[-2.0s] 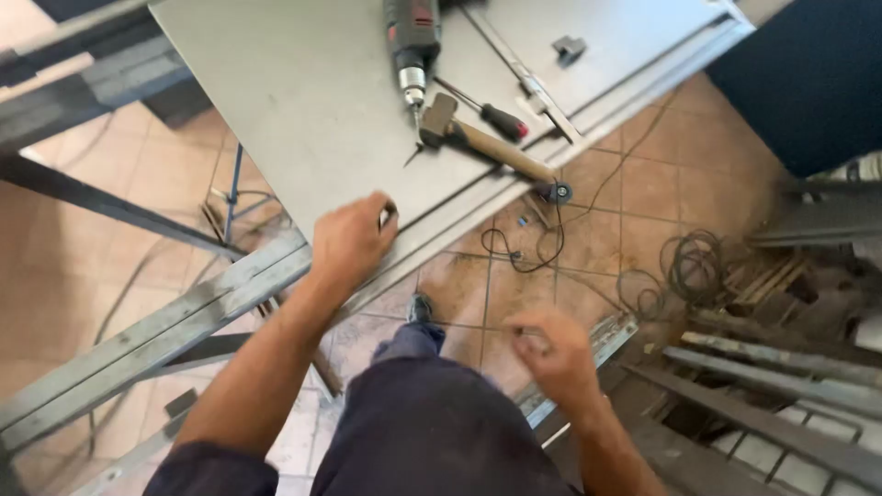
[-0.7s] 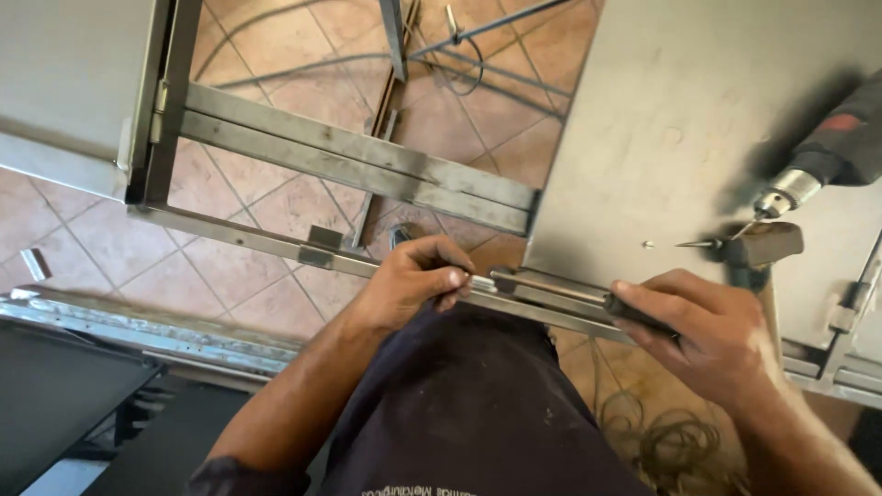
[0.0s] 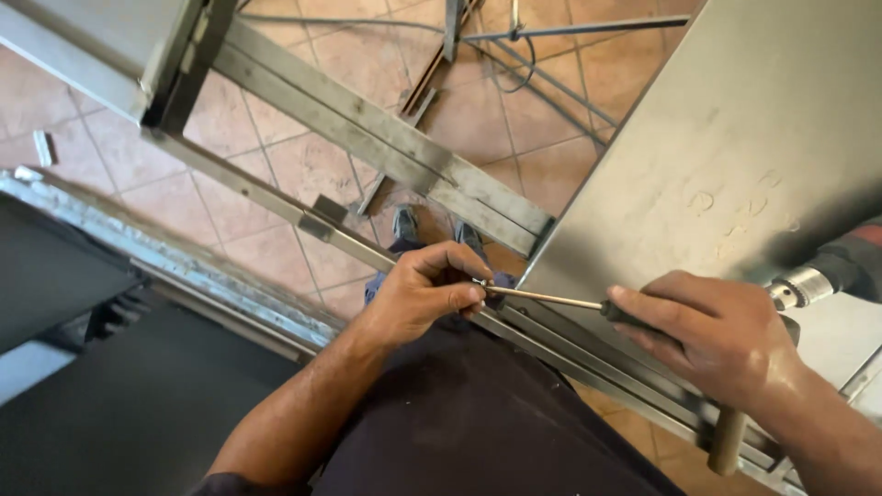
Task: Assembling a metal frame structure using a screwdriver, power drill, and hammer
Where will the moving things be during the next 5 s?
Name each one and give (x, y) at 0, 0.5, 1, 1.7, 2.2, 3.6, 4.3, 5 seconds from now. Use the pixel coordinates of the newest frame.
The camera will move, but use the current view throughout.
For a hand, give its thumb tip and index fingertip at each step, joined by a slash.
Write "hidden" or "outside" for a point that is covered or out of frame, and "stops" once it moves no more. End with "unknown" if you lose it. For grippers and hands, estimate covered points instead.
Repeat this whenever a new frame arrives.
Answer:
black and red screwdriver: (613, 310) (626, 288) (619, 288) (552, 234) (536, 234) (534, 233) (538, 233) (552, 213)
left hand: (481, 293)/(483, 279) (496, 299)/(498, 283) (491, 301)/(495, 286) (488, 295)/(482, 286) (480, 298)/(478, 293) (473, 297)/(460, 296) (475, 296)/(464, 297) (510, 288)/(502, 290)
right hand: (624, 325)/(614, 293) (644, 293)/(627, 272) (643, 288)/(622, 272) (567, 235)/(554, 224) (550, 240)/(535, 226) (548, 239)/(534, 230) (550, 248)/(541, 232) (578, 234)/(556, 209)

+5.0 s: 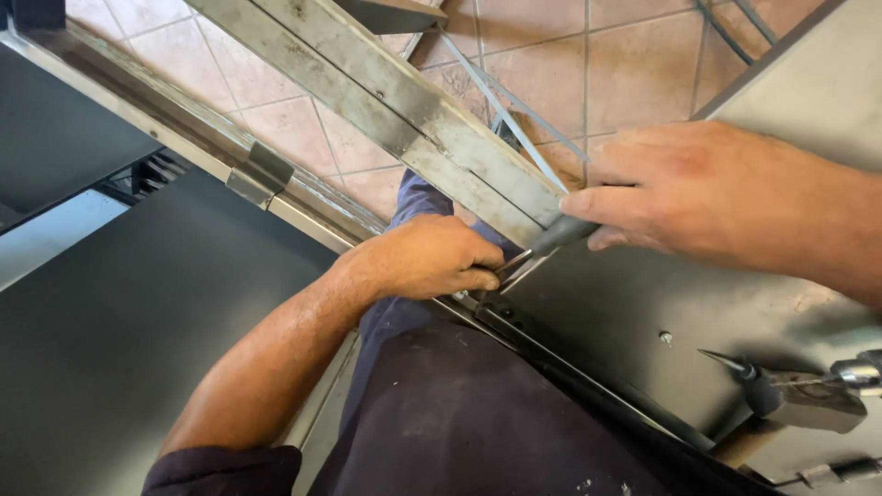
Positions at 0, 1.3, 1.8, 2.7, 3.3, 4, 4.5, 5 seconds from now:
black and red screwdriver: (554, 237) (804, 275) (636, 414) (665, 449) (665, 418) (667, 433) (641, 350) (641, 370)
small silver screw: hidden hidden hidden hidden hidden hidden (498, 269) (460, 295)
left hand: (494, 288)/(489, 283) (481, 265)/(484, 251) (452, 260)/(460, 259) (457, 292)/(460, 277) (449, 297)/(439, 277) (449, 258)/(479, 255) (489, 278)/(504, 268) (449, 301)/(473, 281)
right hand: (593, 254)/(572, 214) (871, 299)/(863, 272) (601, 379)/(613, 376) (631, 429)/(643, 396) (629, 365)/(652, 375) (648, 434)/(646, 395) (633, 379)/(665, 364) (734, 418)/(761, 375)

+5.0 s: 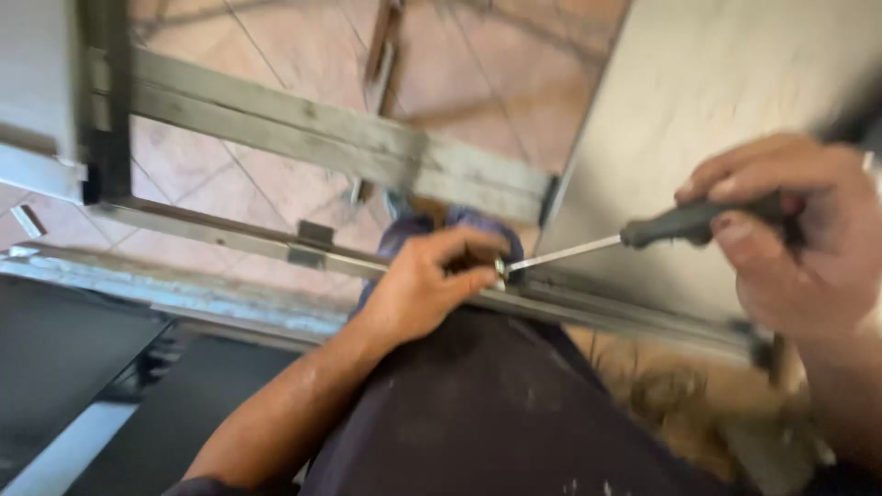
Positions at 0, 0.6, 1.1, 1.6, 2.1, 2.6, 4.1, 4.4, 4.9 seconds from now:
black and red screwdriver: (655, 229) (639, 181) (613, 175) (534, 170) (523, 183) (522, 185) (526, 188) (549, 167) (827, 280)
small silver screw: (500, 267) (521, 275) (520, 278) hidden hidden hidden hidden hidden hidden
left hand: (494, 276)/(506, 252) (518, 276)/(522, 266) (514, 280)/(521, 255) (491, 265)/(497, 265) (494, 277)/(482, 273) (504, 282)/(487, 282) (502, 286)/(497, 277) (501, 274)/(507, 271) (525, 289)/(548, 287)
right hand: (728, 218)/(727, 183) (697, 148)/(700, 118) (658, 141)/(651, 109) (544, 144)/(529, 136) (527, 163)/(517, 158) (526, 163)/(518, 160) (531, 164)/(522, 161) (559, 142)/(551, 130) (839, 251)/(863, 224)

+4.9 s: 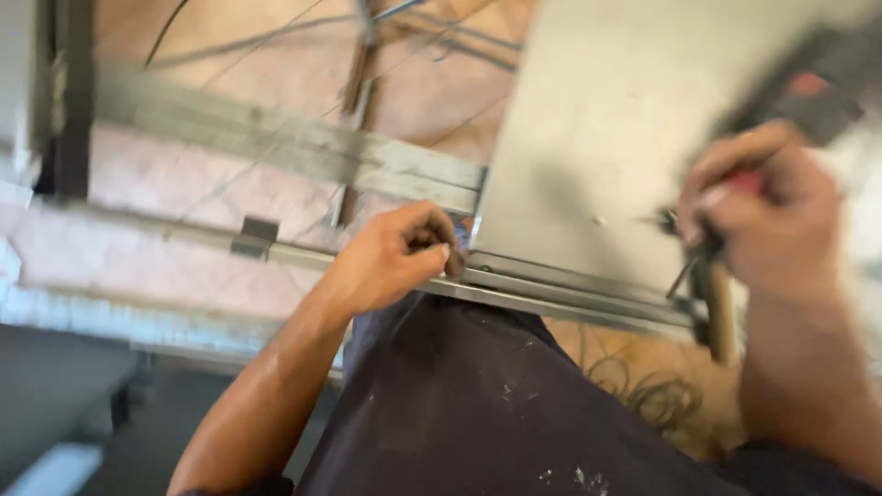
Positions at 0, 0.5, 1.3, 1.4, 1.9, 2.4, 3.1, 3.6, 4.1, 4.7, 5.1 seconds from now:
black and red screwdriver: (710, 237) (686, 352) outside outside outside outside outside outside outside hidden hidden
power drill: (813, 90) (813, 90) (813, 90) (813, 90) (813, 90) outside outside outside stops
wooden-handled hammer: (717, 296) (717, 296) (717, 296) (717, 296) (717, 296) (717, 296) (717, 296) (719, 247) outside outside outside
short pointed punch: (663, 220) (663, 220) (663, 220) (663, 220) (663, 220) (663, 220) (663, 220) (650, 208) (847, 176) (815, 330) (647, 399)
small silver screw: (599, 220) (594, 218) hidden hidden hidden outside outside outside hidden hidden hidden
left hand: (435, 260)/(456, 257) (583, 243)/(595, 215) outside outside (792, 193)/(794, 92) outside outside (638, 220)/(631, 209) (855, 192)/(817, 175) (830, 346)/(812, 316) (614, 404)/(615, 385)
right hand: (701, 202)/(713, 173) (666, 340)/(674, 324) outside outside outside outside outside (721, 344)/(759, 268) outside outside (626, 398)/(610, 359)

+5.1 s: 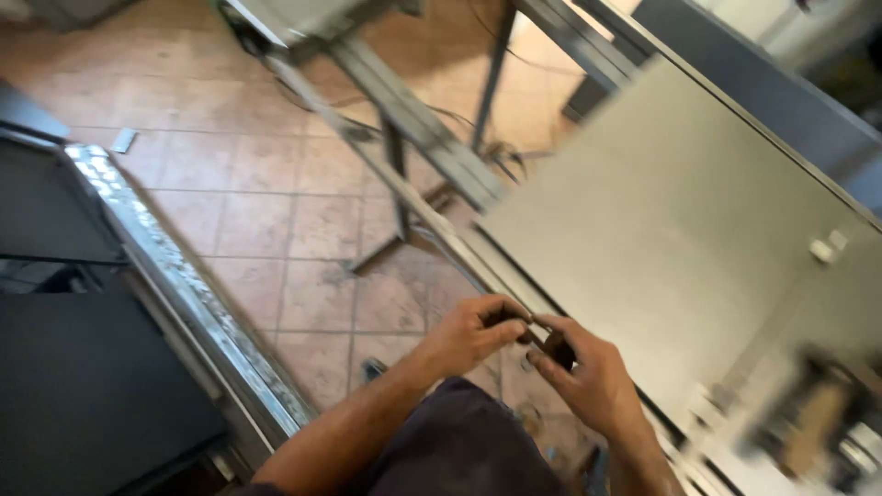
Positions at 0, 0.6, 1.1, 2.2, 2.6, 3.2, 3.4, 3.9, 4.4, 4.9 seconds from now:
short pointed punch: (549, 343) (340, 170) (280, 77) (265, 80) (340, 187) (379, 250) (406, 249) hidden hidden hidden
hinged steel door panel: (303, 17) (303, 17) (303, 17) outside outside (463, 67) (461, 70) (450, 79) stops
left hand: (523, 325)/(529, 323) (297, 150)/(308, 154) (222, 13)/(235, 23) outside outside (417, 197)/(429, 184) (416, 197)/(434, 190) (410, 189)/(427, 189) (402, 191)/(420, 184) (396, 188)/(414, 182)
right hand: (531, 357)/(533, 318) (326, 188)/(323, 165) (268, 86)/(283, 88) (251, 84)/(266, 86) (320, 180)/(337, 181) (364, 240)/(378, 237) (395, 245)/(415, 242) (439, 258)/(440, 253) (488, 273)/(477, 267) (488, 266)/(486, 271)

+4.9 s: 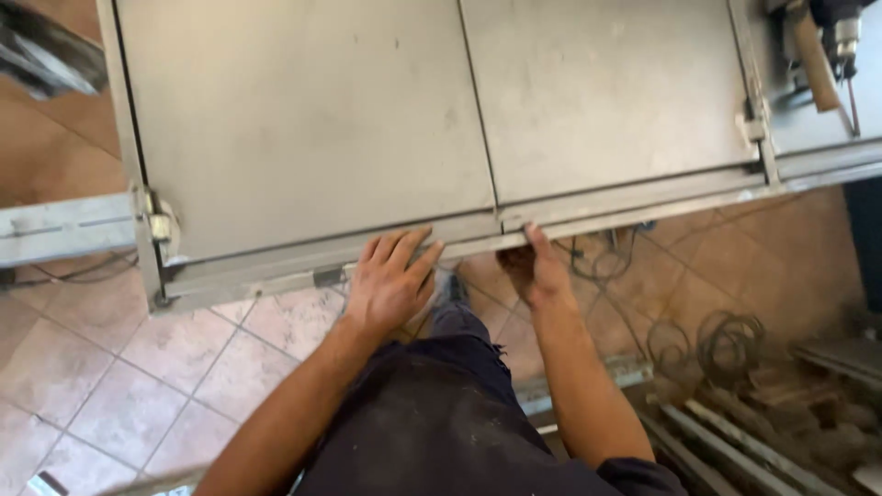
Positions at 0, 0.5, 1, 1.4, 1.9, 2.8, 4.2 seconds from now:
hinged steel door panel: (606, 90) (606, 90) (606, 90) (606, 90) (591, 82) (633, 31) hidden
left hand: (432, 270)/(441, 249) (486, 256)/(482, 230) (512, 238)/(516, 228) (513, 244)/(512, 216) (523, 239)/(525, 217) (760, 190)/(757, 165) unknown
right hand: (529, 219)/(515, 219) (521, 236)/(499, 236) (519, 234)/(511, 227) (514, 235)/(512, 226) (494, 245)/(478, 246) (786, 178)/(821, 151) (817, 52)/(825, 52)

